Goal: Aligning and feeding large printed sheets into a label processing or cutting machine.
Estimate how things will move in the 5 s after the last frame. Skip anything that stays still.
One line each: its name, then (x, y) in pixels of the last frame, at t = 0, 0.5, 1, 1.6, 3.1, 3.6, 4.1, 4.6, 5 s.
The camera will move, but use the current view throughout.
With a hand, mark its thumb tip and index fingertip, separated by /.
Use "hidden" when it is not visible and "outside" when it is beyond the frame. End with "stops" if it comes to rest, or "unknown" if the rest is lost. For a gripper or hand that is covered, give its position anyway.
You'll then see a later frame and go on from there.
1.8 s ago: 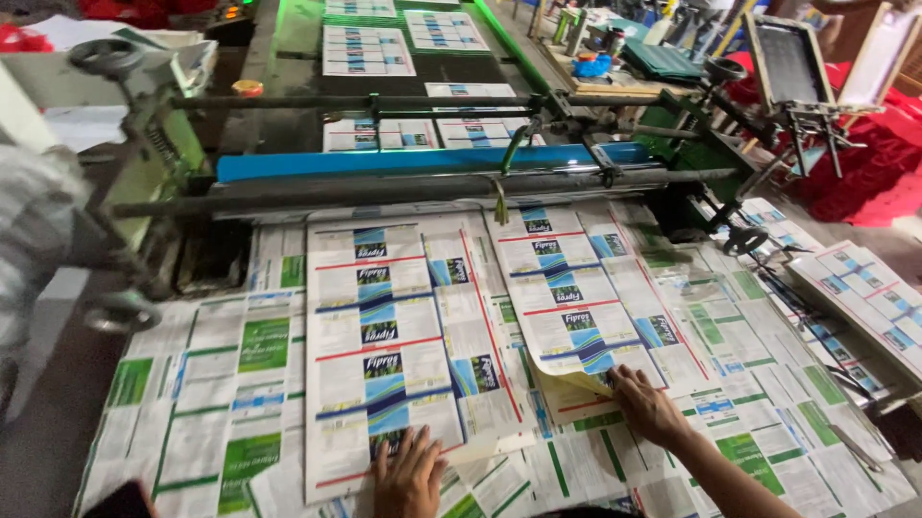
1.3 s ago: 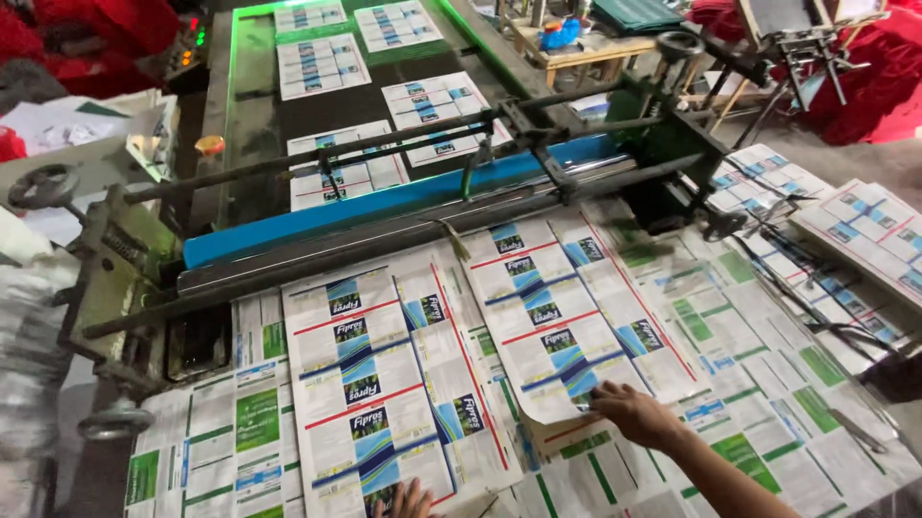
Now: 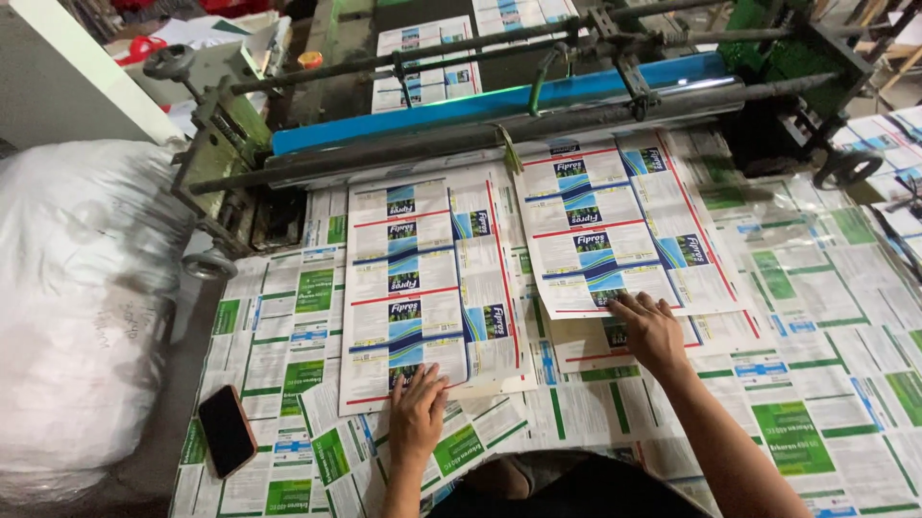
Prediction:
printed Fipros label sheet: (619, 223) (564, 20) stops
printed Fipros label sheet: (428, 285) (428, 282) (427, 281) (428, 245) (433, 80) stops
printed Fipros label sheet: (655, 338) (655, 338) (655, 338) (655, 338) (667, 233) (657, 220) (634, 226) (661, 221) (670, 206)
left hand: (445, 389)/(444, 380) (430, 369)/(430, 370) (424, 386)/(438, 372) (418, 327)/(432, 314) (453, 386)/(448, 362) (453, 389)/(449, 380) (453, 392)/(449, 388) stops
right hand: (633, 319)/(608, 299) (624, 304)/(617, 272) (623, 297)/(623, 276) (625, 297)/(625, 275) (624, 354)/(630, 334) (656, 336)/(636, 328) (643, 340)/(619, 325) (629, 323)/(613, 304) (620, 310)/(608, 286)

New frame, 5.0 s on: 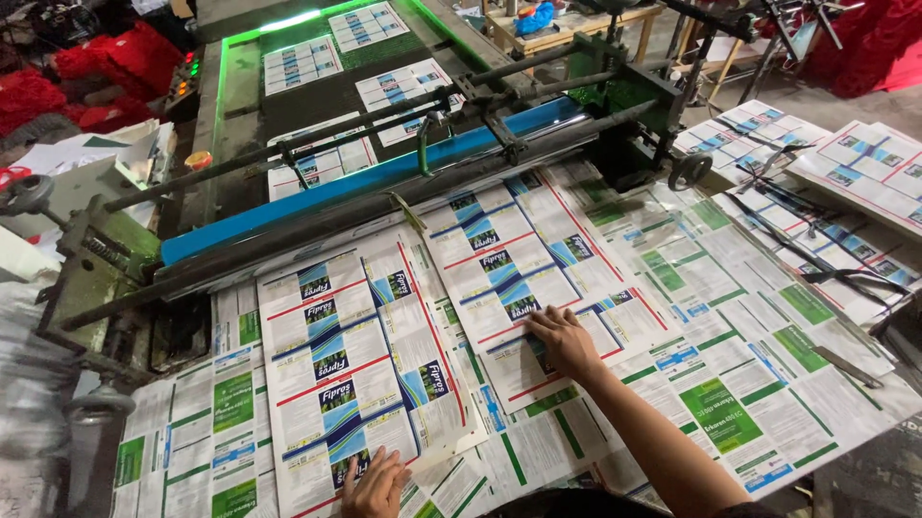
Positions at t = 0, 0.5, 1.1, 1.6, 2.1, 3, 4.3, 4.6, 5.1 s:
printed Fipros label sheet: (521, 248) (398, 127) stops
printed Fipros label sheet: (360, 374) (346, 365) (337, 360) (333, 331) (302, 156) stops
printed Fipros label sheet: (583, 345) (583, 345) (583, 345) (583, 345) (583, 345) (509, 294) (534, 259) (518, 254) (421, 133)
printed Fipros label sheet: hidden hidden hidden (354, 377) (354, 377) (354, 377) (354, 377) (354, 377) (337, 348)
left hand: (405, 474)/(402, 469) (376, 452)/(372, 452) (380, 467)/(387, 455) (360, 418)/(368, 406) (386, 426)/(384, 415) (397, 473)/(382, 451) (399, 470)/(389, 471) (391, 467)/(388, 469) (355, 437)/(357, 432)
right hand: (542, 338)/(526, 318) (540, 352)/(523, 332) (529, 337)/(515, 323) (533, 333)/(517, 318) (532, 335)/(523, 319) (550, 387)/(540, 367) (553, 341)/(532, 334) (542, 334)/(524, 322) (539, 336)/(525, 318)

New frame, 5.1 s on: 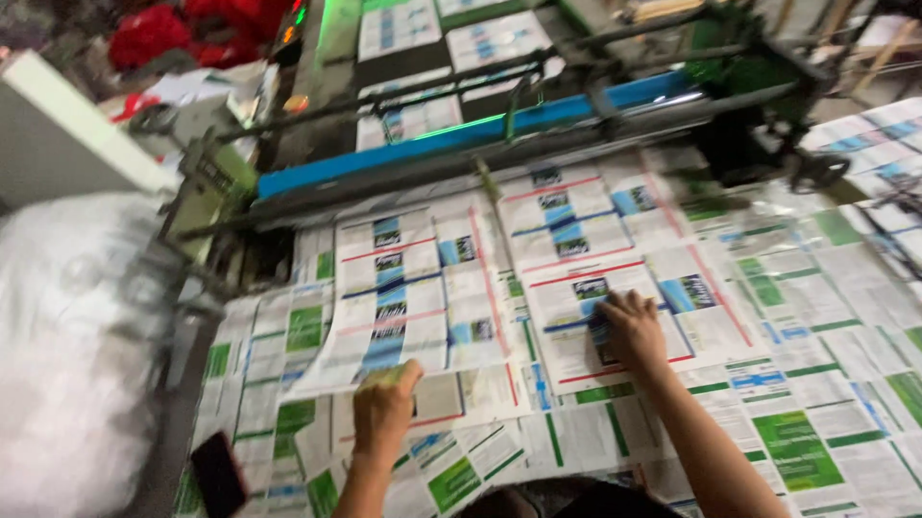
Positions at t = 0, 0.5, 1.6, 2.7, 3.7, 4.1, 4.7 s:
printed Fipros label sheet: (411, 295) (404, 298) (449, 61) stops
printed Fipros label sheet: (634, 314) (634, 314) (634, 314) (654, 282) (604, 263) (615, 259) (667, 231)
left hand: (414, 380)/(417, 375) (427, 398)/(439, 389) (445, 414)/(443, 399) (442, 419)/(440, 405) (444, 424)/(440, 408) stops
right hand: (610, 325)/(598, 304) (606, 320)/(595, 301) (615, 342)/(601, 321) (615, 386)/(614, 363) (634, 382)/(613, 370) (619, 357)/(606, 341) (621, 337)/(611, 305)

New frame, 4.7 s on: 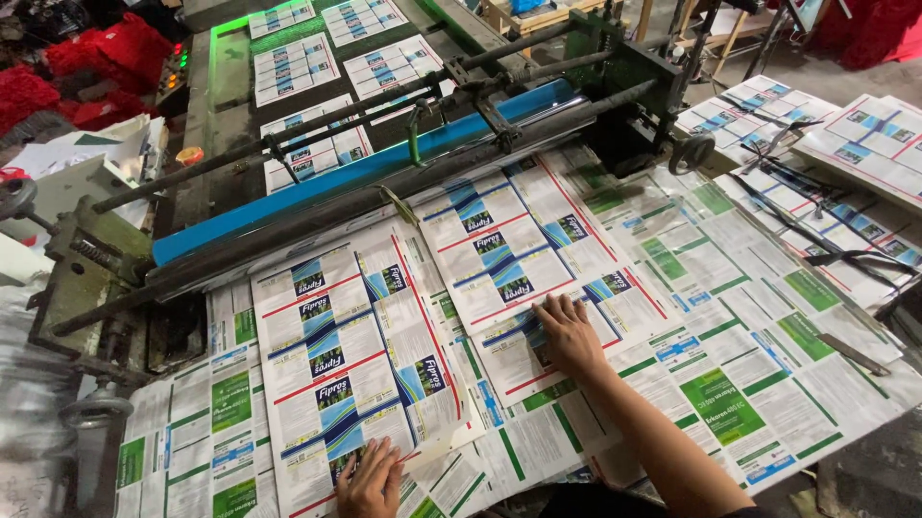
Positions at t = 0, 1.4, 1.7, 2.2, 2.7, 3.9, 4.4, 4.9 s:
printed Fipros label sheet: (519, 242) (347, 108) stops
printed Fipros label sheet: (353, 371) (341, 346) (348, 325) (257, 166) stops
printed Fipros label sheet: (569, 345) (569, 345) (569, 345) (569, 345) (569, 345) (526, 279) stops
left hand: (399, 465)/(397, 450) (362, 429)/(374, 409) (365, 401)/(375, 382) (407, 479)/(399, 450) (400, 469)/(400, 448) stops
right hand: (547, 333)/(532, 304) (541, 334)/(535, 311) (542, 334)/(535, 312) (537, 338)/(531, 319) (553, 394)/(540, 346) (541, 377)/(552, 362) (552, 376)/(538, 357) (552, 382)/(536, 361)

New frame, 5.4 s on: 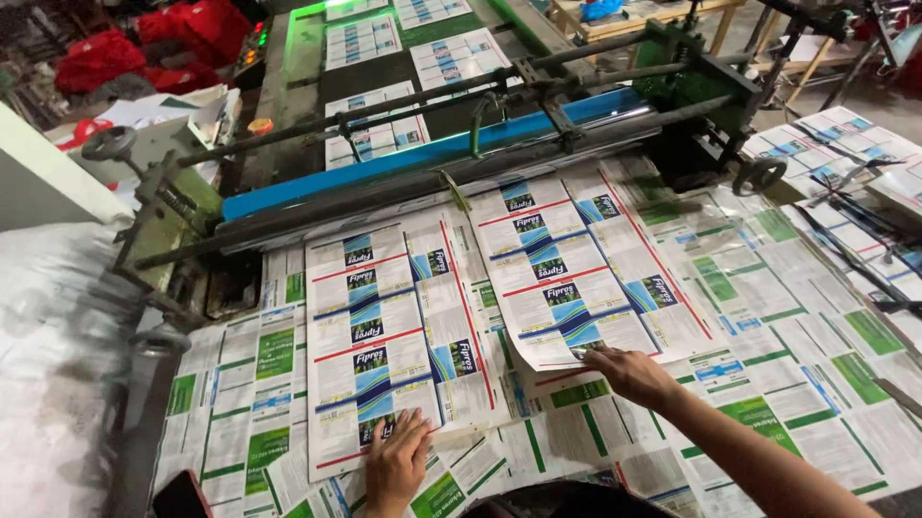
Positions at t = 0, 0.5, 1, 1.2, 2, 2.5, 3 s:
printed Fipros label sheet: (583, 262) (583, 261) (581, 259) (578, 246) (530, 202) stops
printed Fipros label sheet: (392, 334) (392, 334) (392, 334) (392, 334) (375, 310) (377, 315) (403, 286)
left hand: (427, 434)/(426, 420) (426, 432)/(426, 419) (422, 430)/(421, 422) (423, 430)/(420, 428) (395, 394)/(396, 394) (408, 424)/(415, 416) (399, 379)/(409, 366)
right hand: (596, 365)/(579, 355) (590, 359)/(589, 360) (607, 370)/(579, 353) (594, 353)/(572, 335) (564, 329)/(555, 299) (559, 324)/(560, 296) (562, 327)/(568, 296)

